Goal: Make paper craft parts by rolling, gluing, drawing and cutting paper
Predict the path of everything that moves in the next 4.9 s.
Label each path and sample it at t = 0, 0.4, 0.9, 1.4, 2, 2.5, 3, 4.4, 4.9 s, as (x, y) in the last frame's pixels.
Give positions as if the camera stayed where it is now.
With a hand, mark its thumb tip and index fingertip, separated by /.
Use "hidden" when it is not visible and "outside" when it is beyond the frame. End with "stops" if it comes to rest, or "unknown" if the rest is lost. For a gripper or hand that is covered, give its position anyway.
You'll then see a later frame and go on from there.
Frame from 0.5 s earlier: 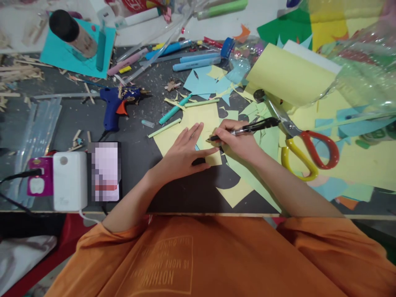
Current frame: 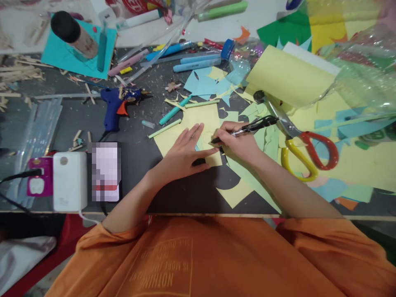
black pen: (244, 130) (248, 128) (250, 128) (258, 125) (237, 164) (266, 144) (237, 154) (257, 137) (243, 141)
left hand: (207, 165)/(218, 151) (206, 164)/(218, 151) (206, 164)/(218, 150) (206, 164)/(219, 150) (203, 163)/(209, 139) (206, 160)/(212, 152) (209, 161)/(208, 158) (205, 165)/(212, 149) (205, 170)/(214, 154)
right hand: (218, 131)/(226, 141) (223, 130)/(230, 139) (223, 130)/(232, 140) (226, 122)/(231, 135) (223, 152)/(213, 147) (239, 133)/(231, 128) (221, 141)/(210, 140) (231, 127)/(220, 132) (213, 138)/(218, 147)

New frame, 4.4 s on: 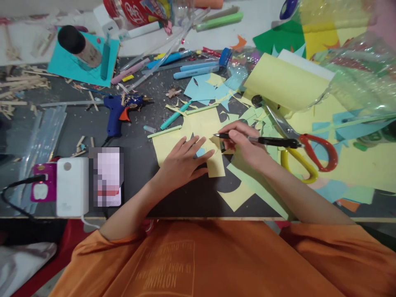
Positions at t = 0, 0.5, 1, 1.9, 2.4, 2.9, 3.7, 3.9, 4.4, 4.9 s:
black pen: (257, 140) (243, 145) (245, 144) (248, 140) (267, 128) (265, 132) (252, 135) (249, 137) stops
small yellow paper strip with drawn outlines: (213, 152) (213, 152) (213, 152) (212, 152) (207, 148) (212, 152) (214, 159) stops
right hand: (231, 131)/(221, 136) (214, 142)/(219, 151) (216, 140)/(221, 151) (217, 142)/(225, 151) (245, 113)/(234, 127) (241, 121)/(227, 133) (218, 134)/(231, 144) (217, 137)/(229, 146) (215, 139)/(228, 148) (215, 140)/(229, 147)

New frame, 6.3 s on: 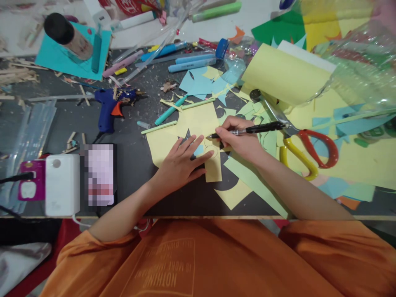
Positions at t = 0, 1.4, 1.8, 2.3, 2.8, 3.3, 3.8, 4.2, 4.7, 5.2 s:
black pen: (244, 131) (241, 136) (241, 135) (240, 136) (241, 134) (249, 128) (245, 133) (244, 133) (255, 128) (243, 133)
small yellow paper strip with drawn outlines: (212, 157) (212, 159) (213, 160) (213, 160) (213, 159) (205, 165) (211, 166) (211, 166) (212, 164) (209, 162)
left hand: (204, 169)/(212, 154) (204, 169)/(210, 151) (203, 169)/(210, 151) (203, 169)/(210, 151) (203, 167)/(210, 151) (205, 171)/(209, 150) (206, 171)/(210, 149) (207, 171)/(210, 149) (207, 168)/(208, 146) (208, 170)/(208, 145)
right hand: (210, 130)/(224, 139) (211, 134)/(221, 141) (211, 130)/(220, 138) (210, 132)/(220, 140) (212, 127)/(222, 137) (219, 119)/(229, 132) (214, 129)/(224, 138) (216, 129)/(225, 138) (224, 125)/(231, 136) (213, 128)/(221, 136)

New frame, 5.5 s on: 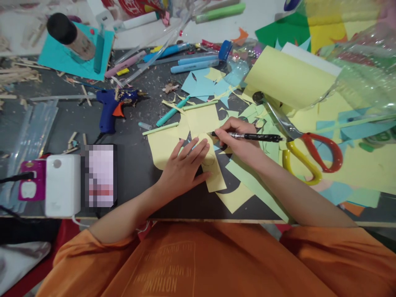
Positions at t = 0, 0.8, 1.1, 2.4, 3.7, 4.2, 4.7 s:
black pen: (245, 136) (254, 131) (250, 134) stops
left hand: (209, 172)/(209, 146) (205, 168)/(209, 149) (203, 167)/(213, 158) stops
right hand: (215, 130)/(223, 140) (222, 132)/(230, 142) (218, 138)/(231, 145) (220, 133)/(230, 142) (220, 132)/(231, 142) (221, 131)/(231, 141) (220, 127)/(229, 137)

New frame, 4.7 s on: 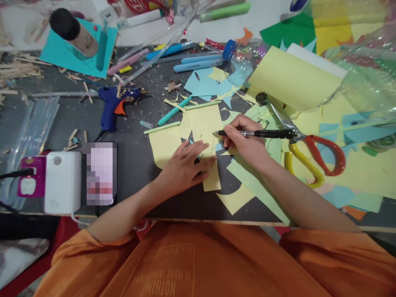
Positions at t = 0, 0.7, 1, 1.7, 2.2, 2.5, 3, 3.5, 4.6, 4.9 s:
black pen: (254, 134) (258, 139) (265, 145) (237, 157) (231, 164) (236, 157) (266, 140) (247, 140) (246, 140) (249, 136)
small yellow paper strip with drawn outlines: (209, 164) (205, 156) (197, 141) (204, 153) (206, 164) (210, 153) (213, 155) stops
left hand: (206, 172)/(214, 160) (210, 184)/(213, 180) (179, 148)/(180, 155) (190, 156)/(194, 144) (195, 150)/(184, 122) (198, 159)/(205, 152) (204, 168)/(209, 158) (206, 171)/(210, 157) stops
right hand: (222, 127)/(232, 137) (232, 116)/(230, 113) (243, 116)/(232, 116) (207, 155)/(215, 147) (206, 155)/(216, 151) (214, 144)/(227, 142) (241, 121)/(231, 130) (214, 138)/(226, 148) (213, 136)/(225, 146) (215, 131)/(226, 141)

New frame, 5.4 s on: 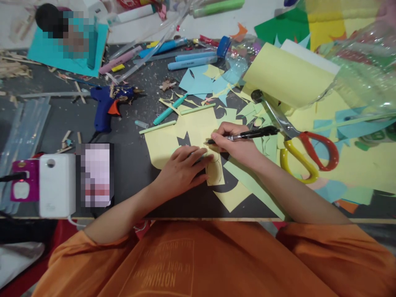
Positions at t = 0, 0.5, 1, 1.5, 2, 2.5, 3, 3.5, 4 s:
black pen: (242, 136) (241, 137) (243, 135) (242, 140) (238, 142) (239, 141) (250, 140) (247, 135) (246, 135)
right hand: (209, 135)/(221, 144) (209, 133)/(218, 142) (212, 127)/(219, 136) (210, 135)/(211, 133) (209, 139)/(207, 146) (209, 136)/(209, 144) (216, 132)/(216, 139) (212, 137)/(228, 146) (214, 139)/(229, 147)

